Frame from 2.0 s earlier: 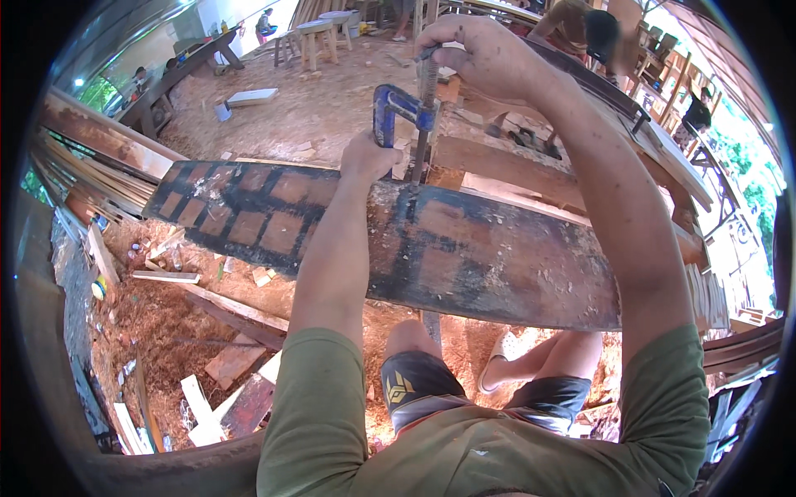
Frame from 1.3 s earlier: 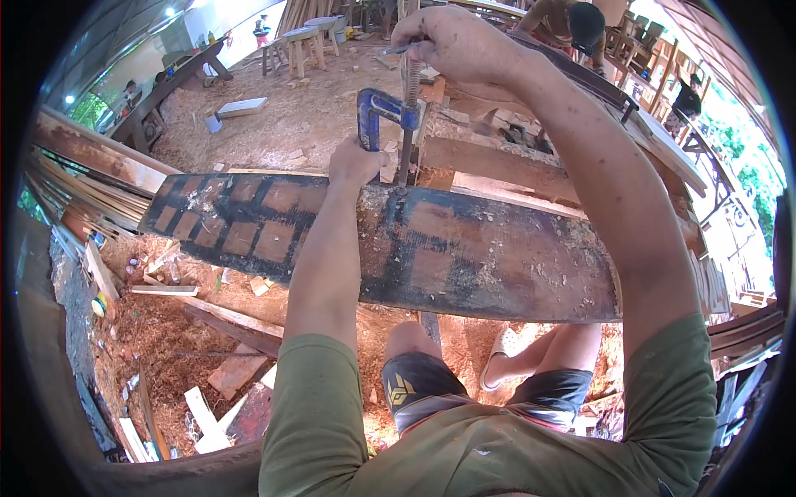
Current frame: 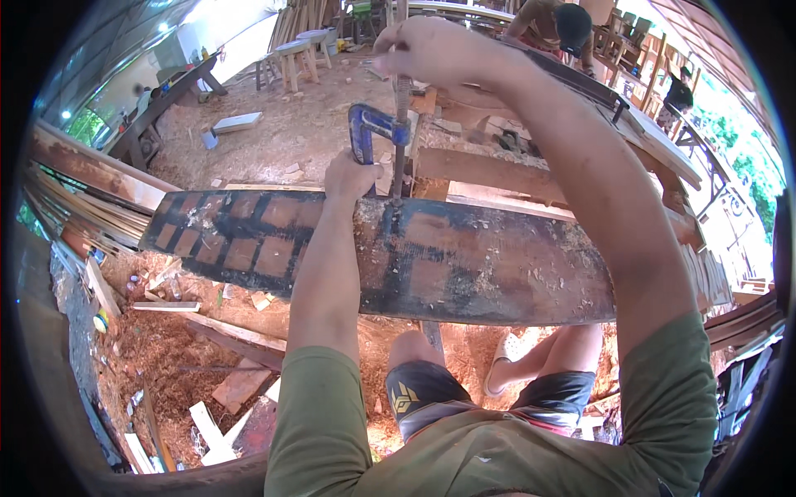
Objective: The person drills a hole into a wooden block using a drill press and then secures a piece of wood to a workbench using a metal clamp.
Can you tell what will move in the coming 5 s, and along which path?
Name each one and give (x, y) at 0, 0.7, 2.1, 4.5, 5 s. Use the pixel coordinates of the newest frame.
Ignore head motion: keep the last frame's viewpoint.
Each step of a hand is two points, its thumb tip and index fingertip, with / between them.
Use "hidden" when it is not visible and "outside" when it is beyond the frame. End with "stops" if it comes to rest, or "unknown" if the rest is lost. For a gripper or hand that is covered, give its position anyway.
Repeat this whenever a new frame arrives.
blue metal C-clamp: (382, 128) (380, 132) (372, 133) (371, 161) (369, 146)
left hand: (377, 171)/(366, 164) (380, 171)/(369, 161) (374, 171)/(364, 161) (383, 173)/(381, 158) (376, 167)/(365, 162)
right hand: (384, 60)/(387, 47) (401, 99)/(385, 91) (386, 82)/(372, 68) unknown

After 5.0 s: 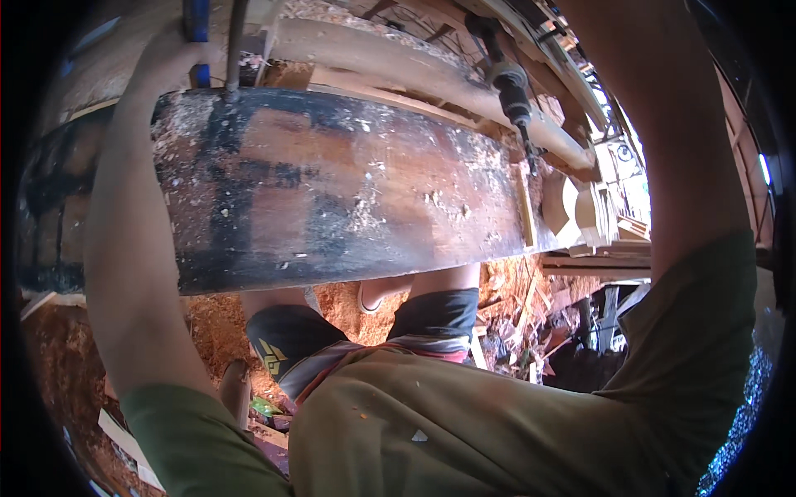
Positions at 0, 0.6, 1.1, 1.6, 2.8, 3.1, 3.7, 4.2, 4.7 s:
blue metal C-clamp: (211, 25) outside (192, 14) (128, 55) (215, 3) stops
curved light wooden block: (558, 209) hidden hidden (531, 224) (470, 329) (473, 334) (484, 339) (486, 340) (487, 307)
left hand: (214, 51)/(201, 47) (219, 50)/(205, 45) (199, 58)/(200, 48) (166, 67)/(157, 65) (521, 217)/(507, 236) (514, 219)/(502, 246) (522, 201)/(516, 229) (514, 198)/(519, 220) (506, 196)/(499, 225)

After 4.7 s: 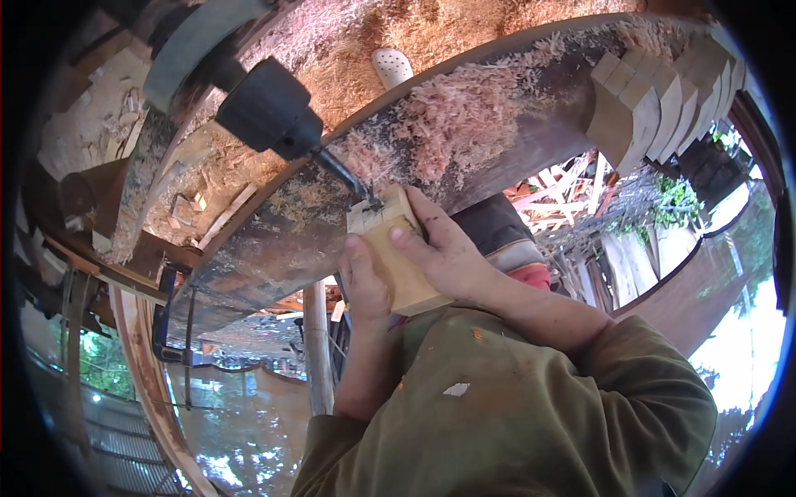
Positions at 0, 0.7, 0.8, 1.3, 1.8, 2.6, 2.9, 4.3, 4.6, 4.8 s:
blue metal C-clamp: (173, 329) (173, 329) (173, 329) (173, 329) (173, 329) (168, 338) hidden (179, 337) (176, 336) (180, 347)
curved light wooden block: (397, 251) (391, 247) (392, 244) (404, 227) (504, 176) hidden hidden (504, 172) stops
left hand: (346, 238)/(375, 215) (343, 233)/(369, 210) (344, 230)/(374, 211) (340, 228)/(361, 218) (257, 278)/(261, 272) (155, 340)/(155, 317) (148, 317)/(146, 298) (146, 191)/(144, 189) (144, 185)/(145, 178) (142, 217)/(148, 211)
right hand: (395, 230)/(392, 194) (389, 230)/(386, 193) (392, 226)/(383, 188) (399, 205)/(393, 172) (502, 150)/(553, 110) (207, 380)/(190, 371) (203, 371)/(190, 359) (217, 373)/(186, 372) (214, 373)/(183, 371) (211, 377)/(182, 373)

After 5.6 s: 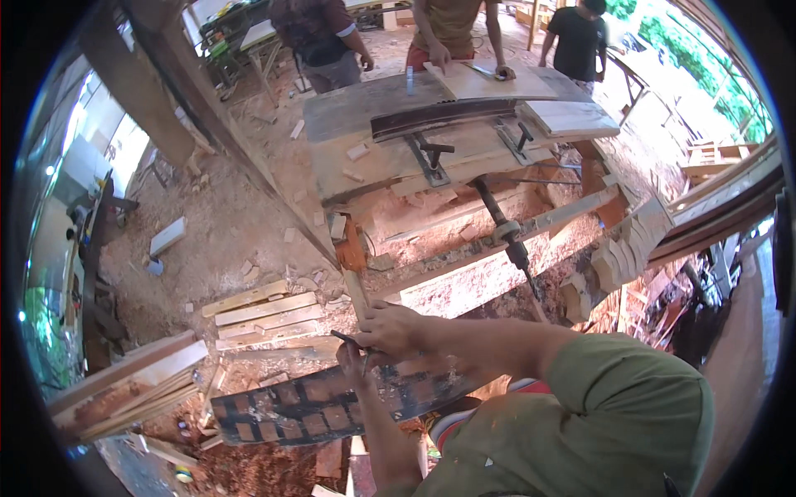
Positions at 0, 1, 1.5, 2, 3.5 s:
blue metal C-clamp: (361, 349) (350, 344) (356, 328) (356, 334) (358, 346)
left hand: (364, 349)/(351, 340) (319, 345)/(338, 333) (354, 313)/(345, 316) (347, 305)/(341, 312) (359, 306)/(356, 314)
right hand: (377, 365)/(369, 344) (368, 361)/(378, 342) (367, 362)/(369, 339) (365, 358)/(380, 336) (375, 363)/(363, 362)

